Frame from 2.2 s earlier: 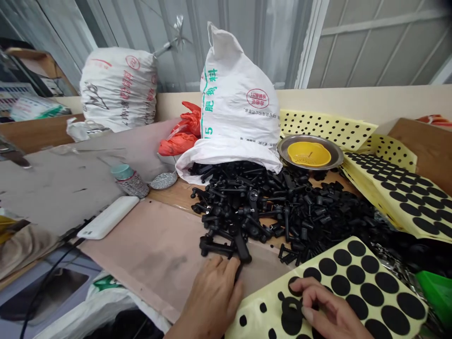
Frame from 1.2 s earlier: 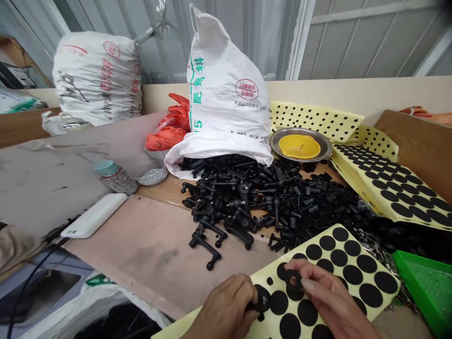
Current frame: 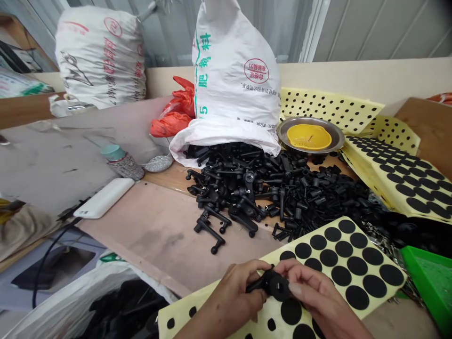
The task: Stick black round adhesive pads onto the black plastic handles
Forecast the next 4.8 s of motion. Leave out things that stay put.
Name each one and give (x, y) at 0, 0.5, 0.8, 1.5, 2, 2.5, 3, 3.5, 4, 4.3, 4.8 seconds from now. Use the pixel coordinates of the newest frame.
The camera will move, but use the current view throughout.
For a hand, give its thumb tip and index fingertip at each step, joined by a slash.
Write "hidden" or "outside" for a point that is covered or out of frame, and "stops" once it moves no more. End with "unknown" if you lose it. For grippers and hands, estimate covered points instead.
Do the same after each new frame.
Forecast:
black round adhesive pad: (280, 287) (279, 287) (277, 288) (277, 287) (277, 287) (275, 288) (271, 293) hidden hidden hidden hidden
left hand: (260, 300)/(272, 275) (259, 300)/(274, 273) (257, 300)/(276, 281) (268, 280)/(278, 279) (268, 293)/(274, 275) (271, 288)/(274, 280) (271, 285)/(269, 286) unknown
right hand: (291, 283)/(294, 292) (289, 281)/(294, 292) (287, 282)/(293, 293) (284, 283)/(291, 294) (284, 282)/(290, 293) (284, 283)/(291, 296) (300, 271)/(287, 271) (270, 314)/(259, 317) (293, 286)/(287, 283) (292, 286)/(289, 293) (291, 285)/(288, 290)

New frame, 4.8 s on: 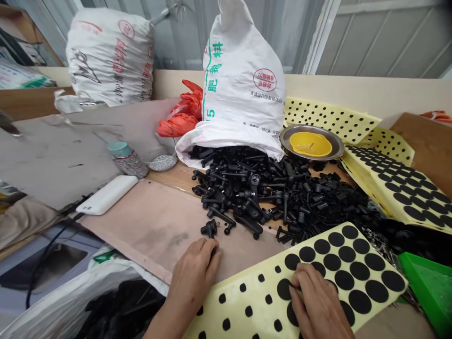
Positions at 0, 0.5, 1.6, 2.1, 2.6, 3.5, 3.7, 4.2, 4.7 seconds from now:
black plastic crank handle: (211, 235) (211, 236) (211, 251) (213, 233) (251, 273) (278, 305) (277, 306) (282, 296) (276, 296)
black round adhesive pad: (285, 289) (285, 289) (285, 287) (293, 290) (302, 293) (294, 297) (293, 298) (290, 299) (283, 294)
left hand: (217, 250)/(218, 253) (217, 251)/(219, 253) (289, 304)/(285, 288) (224, 252)/(224, 235) (256, 284)/(255, 261) (280, 297)/(283, 277) (280, 293)/(284, 278) (289, 295)/(291, 290) (286, 296)/(283, 296)

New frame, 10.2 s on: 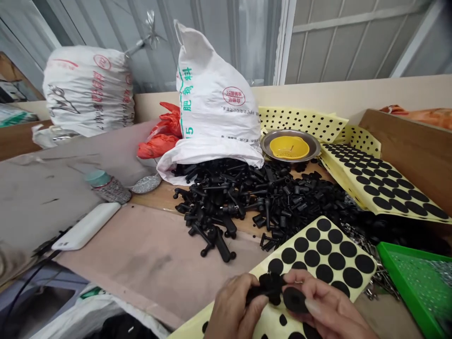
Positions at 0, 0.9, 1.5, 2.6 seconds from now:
black plastic crank handle: (265, 288) (268, 301) (265, 306) (264, 308)
black round adhesive pad: (295, 300) (281, 300) (279, 304) (274, 309)
left hand: (258, 295)/(258, 298) (262, 318)/(282, 296) (259, 324)/(286, 305) (268, 304)/(277, 305)
right hand: (307, 297)/(307, 307) (291, 296)/(296, 308) (287, 298)/(294, 311) (283, 300)/(287, 319)

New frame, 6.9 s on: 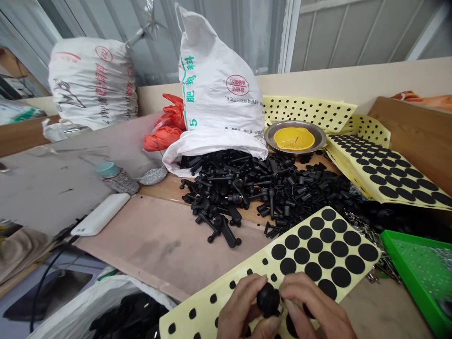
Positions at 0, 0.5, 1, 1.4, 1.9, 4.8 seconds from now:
black plastic crank handle: hidden (277, 307) (284, 315) (281, 313) (285, 323) hidden
black round adhesive pad: hidden (279, 304) (289, 316) (287, 314) (290, 321) hidden

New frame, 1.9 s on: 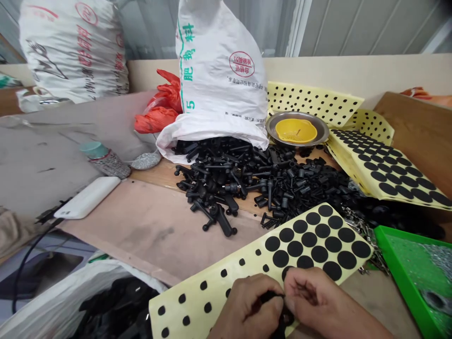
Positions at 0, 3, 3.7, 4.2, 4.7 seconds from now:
black plastic crank handle: (224, 222) (224, 222) (228, 225) (275, 273) (275, 278)

